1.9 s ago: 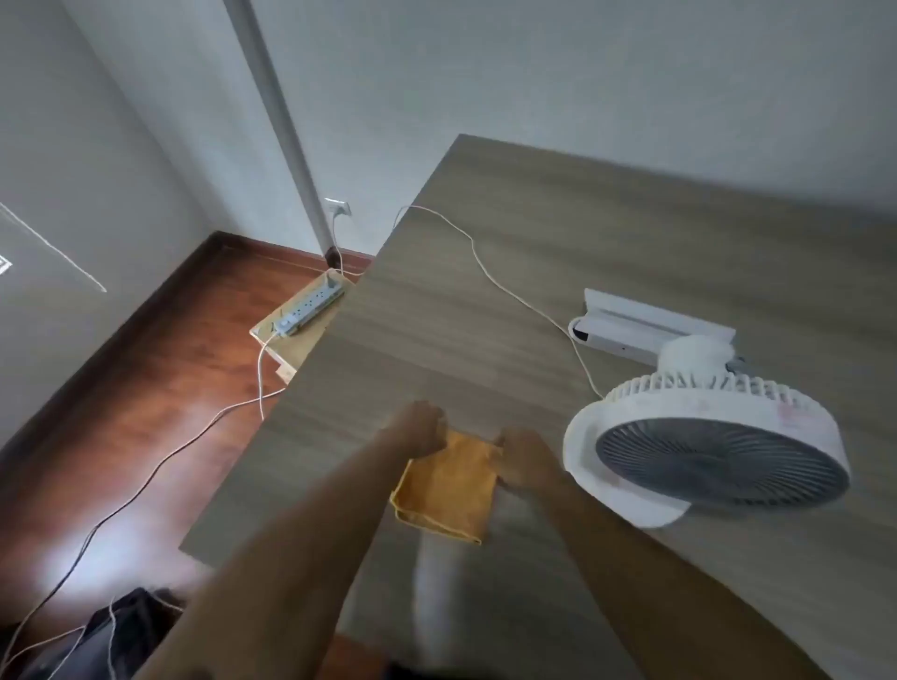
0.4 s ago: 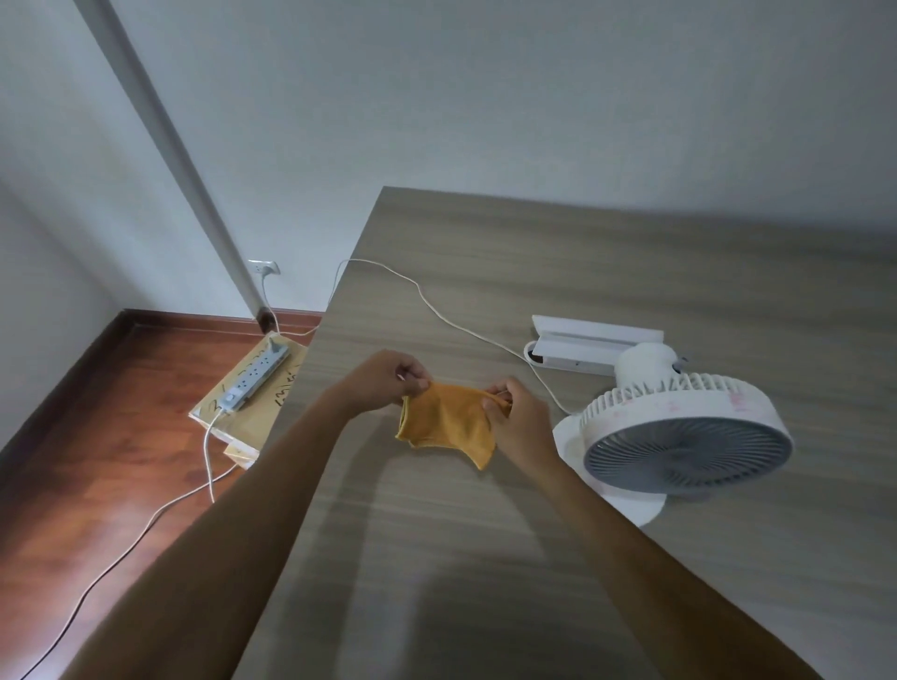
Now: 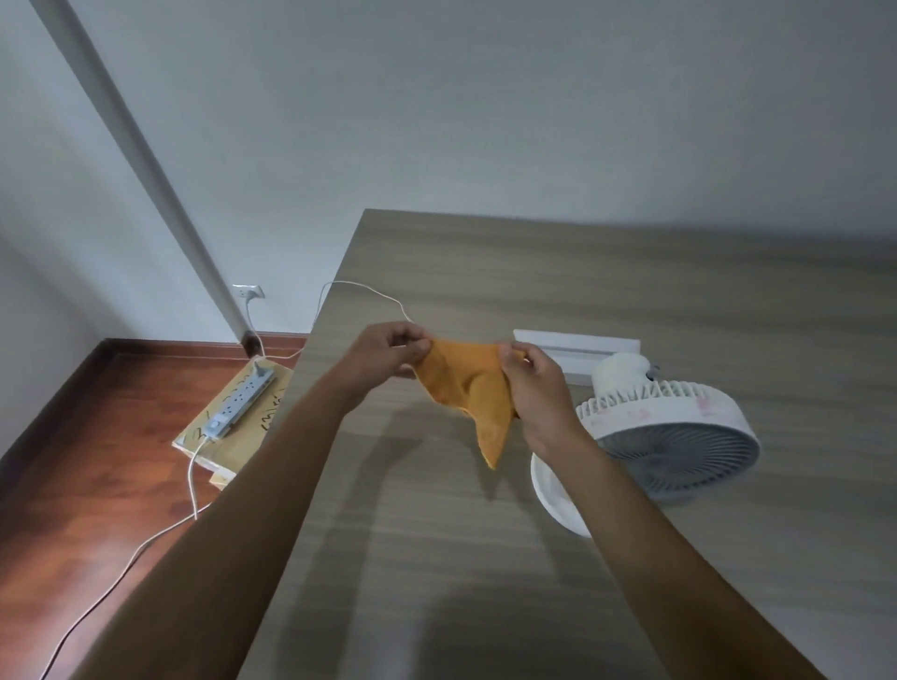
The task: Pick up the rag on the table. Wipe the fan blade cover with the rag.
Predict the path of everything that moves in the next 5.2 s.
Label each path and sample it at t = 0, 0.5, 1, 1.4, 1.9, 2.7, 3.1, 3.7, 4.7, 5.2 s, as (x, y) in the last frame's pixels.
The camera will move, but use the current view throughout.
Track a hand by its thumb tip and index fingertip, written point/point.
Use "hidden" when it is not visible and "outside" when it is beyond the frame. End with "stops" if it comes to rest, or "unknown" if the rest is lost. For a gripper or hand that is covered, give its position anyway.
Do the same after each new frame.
orange rag: (469, 386) (641, 358) (861, 414) (840, 429) (742, 422) (748, 426) (758, 436) (732, 428) (748, 439) (763, 462)
left hand: (426, 347)/(432, 345) (656, 263)/(664, 258) (781, 306)/(765, 319) (708, 449)/(665, 380) (666, 443)/(645, 380) (675, 451)/(649, 388) (687, 454)/(653, 388) (688, 440)/(660, 393) (708, 452)/(662, 392) (668, 454)/(654, 391)
right hand: (502, 344)/(492, 347) (657, 334)/(658, 328) outside/(888, 368) (870, 418)/(859, 412) (737, 444)/(747, 406) (731, 445)/(729, 402) (764, 448)/(766, 409) (691, 443)/(682, 397) (751, 452)/(746, 414) (765, 462)/(760, 424)

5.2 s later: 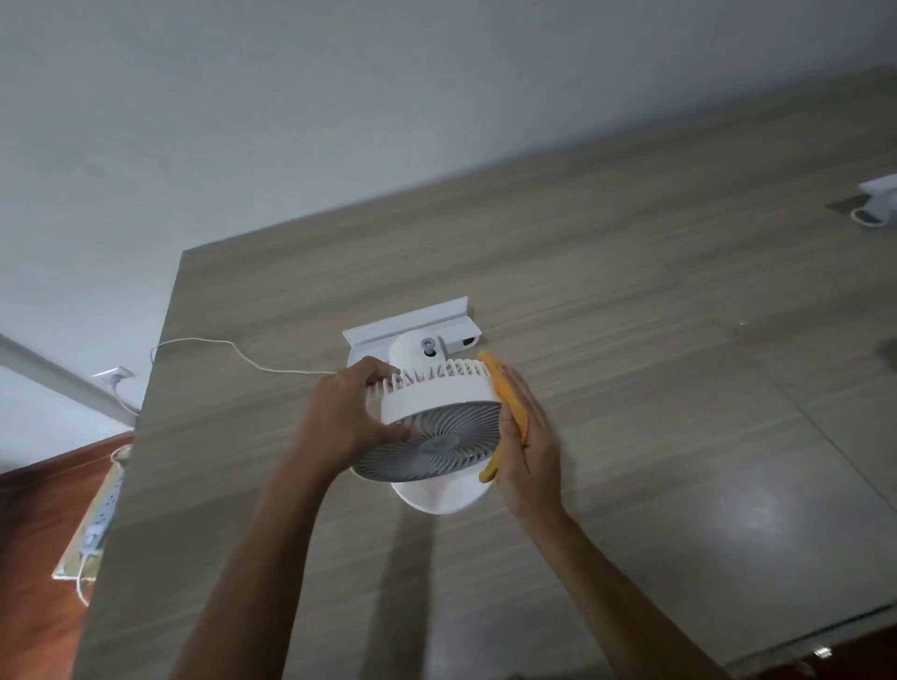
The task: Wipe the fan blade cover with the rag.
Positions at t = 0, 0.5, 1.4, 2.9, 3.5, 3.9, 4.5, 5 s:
orange rag: (509, 407) (513, 410) (521, 420) (516, 387) (457, 487) (481, 470) (499, 371) (484, 376)
left hand: (416, 436)/(396, 375) (484, 417)/(460, 362) (480, 415)/(456, 358) (478, 404)/(447, 366) (478, 416)/(449, 363) (477, 402)/(448, 350) (481, 411)/(451, 333) (408, 427)/(382, 373)
right hand: (508, 407)/(501, 369) (514, 410)/(515, 371) (526, 394)/(499, 389) (504, 375)/(495, 351) (484, 437)/(449, 443) (508, 421)/(472, 413) (500, 378)/(492, 341) (488, 389)/(481, 344)

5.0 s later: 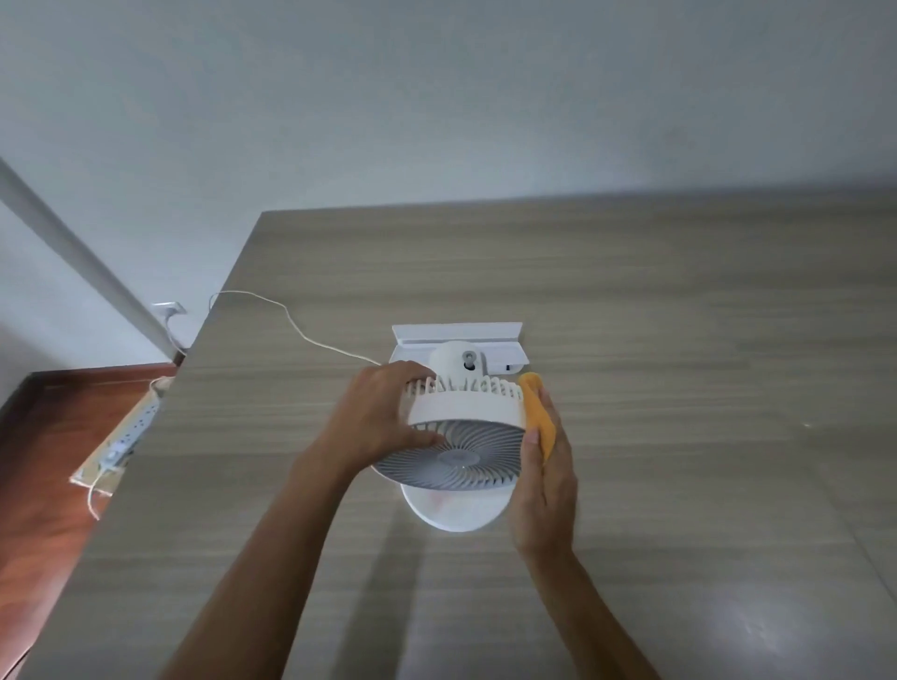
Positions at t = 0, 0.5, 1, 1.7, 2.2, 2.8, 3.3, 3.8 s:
orange rag: (537, 415) (485, 421) (503, 436) (452, 427) (439, 436) (388, 459) (376, 481) (425, 431)
left hand: (446, 444)/(432, 382) (421, 417)/(430, 388) (493, 419)/(494, 367) (504, 409)/(497, 367) (420, 393)/(415, 356) (361, 426)/(389, 428) (370, 419)/(398, 423) (425, 390)/(392, 357)
right hand: (537, 429)/(542, 382) (418, 425)/(424, 380) (549, 410)/(539, 364) (522, 452)/(518, 390) (474, 448)/(489, 380) (500, 385)/(483, 384) (504, 378)/(490, 377) (506, 382)/(491, 384)

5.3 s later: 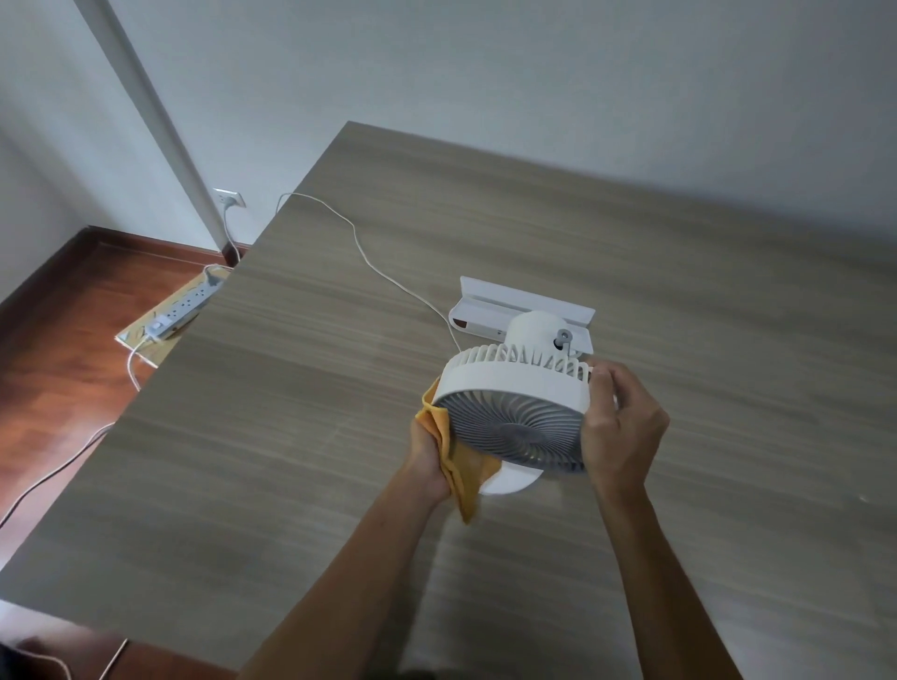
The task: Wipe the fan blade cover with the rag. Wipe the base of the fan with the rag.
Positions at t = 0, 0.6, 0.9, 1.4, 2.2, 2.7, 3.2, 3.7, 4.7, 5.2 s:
orange rag: (454, 456) (457, 457) (445, 411) (484, 381) (501, 364) (436, 414) (481, 459) (531, 491) (476, 540) (476, 568)
left hand: (450, 398)/(488, 401) (447, 397)/(489, 396) (434, 371)/(467, 376) (484, 346)/(477, 314) (488, 331)/(501, 329) (430, 377)/(465, 373) (464, 406)/(500, 399) (516, 442)/(549, 433) (471, 493)/(504, 500) (473, 544)/(481, 537)
right hand: (610, 369)/(587, 361) (605, 371)/(583, 367) (609, 371)/(586, 365) (610, 372)/(588, 368) (599, 366)/(580, 364) (602, 365)/(578, 366) (600, 359)/(577, 359) (602, 364)/(578, 366) (519, 533)/(514, 575) (506, 554)/(511, 565)

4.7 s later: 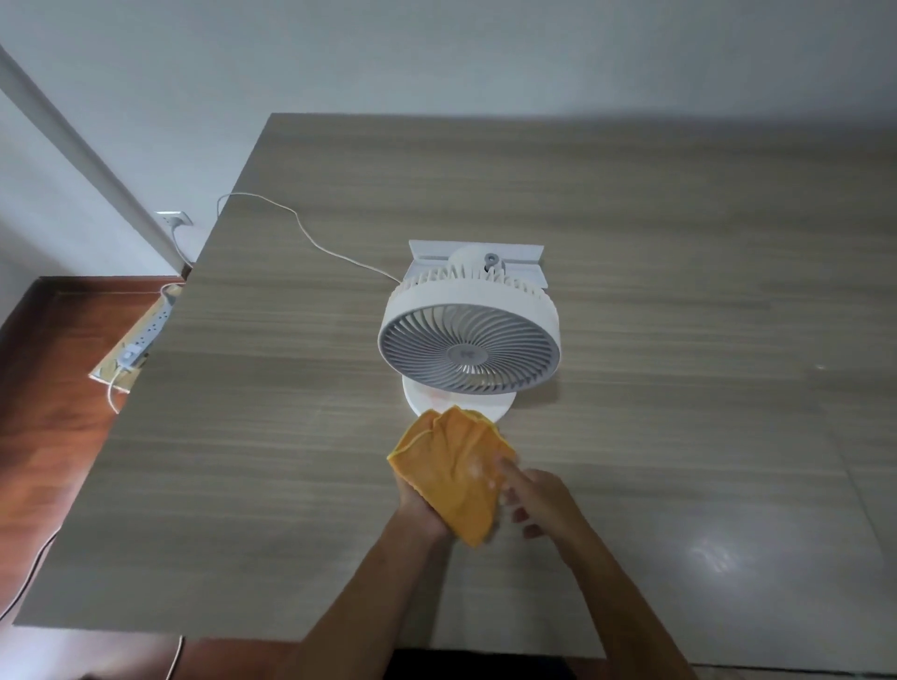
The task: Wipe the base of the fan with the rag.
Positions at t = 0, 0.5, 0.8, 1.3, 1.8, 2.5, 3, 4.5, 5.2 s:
orange rag: (454, 468) (465, 497) (453, 476) (457, 490) (541, 466) (501, 404) (486, 415) (475, 406) (480, 413)
left hand: (441, 428)/(474, 429) (455, 475)/(464, 470) (442, 480)/(441, 461) (441, 487)/(436, 463) (451, 460)/(424, 424) (452, 437)/(424, 376) (450, 433)/(416, 362) (454, 436)/(418, 363) (468, 414)/(463, 379)
right hand: (496, 456)/(499, 495) (490, 480)/(497, 489) (468, 465)/(477, 464) (473, 487)/(475, 486) (552, 454)/(554, 444) (493, 397)/(496, 376) (477, 420)/(476, 390) (448, 409)/(451, 372) (513, 383)/(497, 374)

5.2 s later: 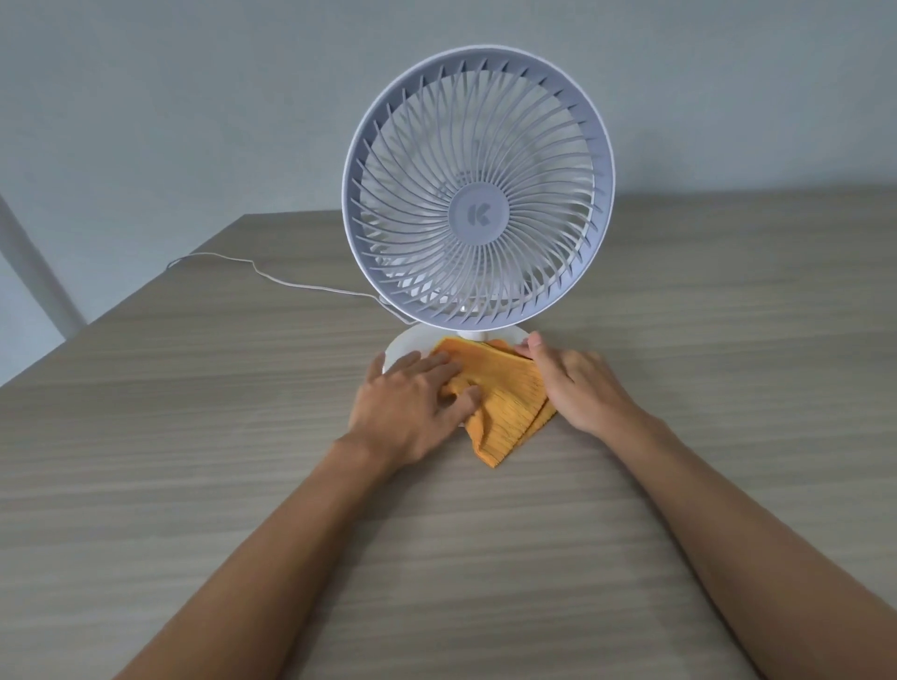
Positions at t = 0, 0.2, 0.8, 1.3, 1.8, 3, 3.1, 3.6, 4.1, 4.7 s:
orange rag: (496, 395) (482, 383) (481, 379) (441, 386) (444, 358) (427, 357) (435, 363) (503, 388) (474, 407) (506, 358)
left hand: (478, 387)/(462, 357) (453, 367)/(442, 364) (490, 372)/(455, 336) (445, 375)/(439, 346) (441, 349)/(451, 326) (419, 354)/(415, 330) (432, 361)/(423, 332) (522, 390)/(494, 354) (431, 369)/(403, 331) (426, 371)/(410, 338)
right hand: (536, 333)/(510, 349) (536, 331)/(513, 350) (526, 338)/(519, 384) (528, 345)/(515, 358) (504, 409)/(514, 348) (502, 414)/(513, 348) (503, 416)/(513, 349) (514, 413)/(510, 354) (453, 391)/(461, 353) (504, 335)/(507, 332)

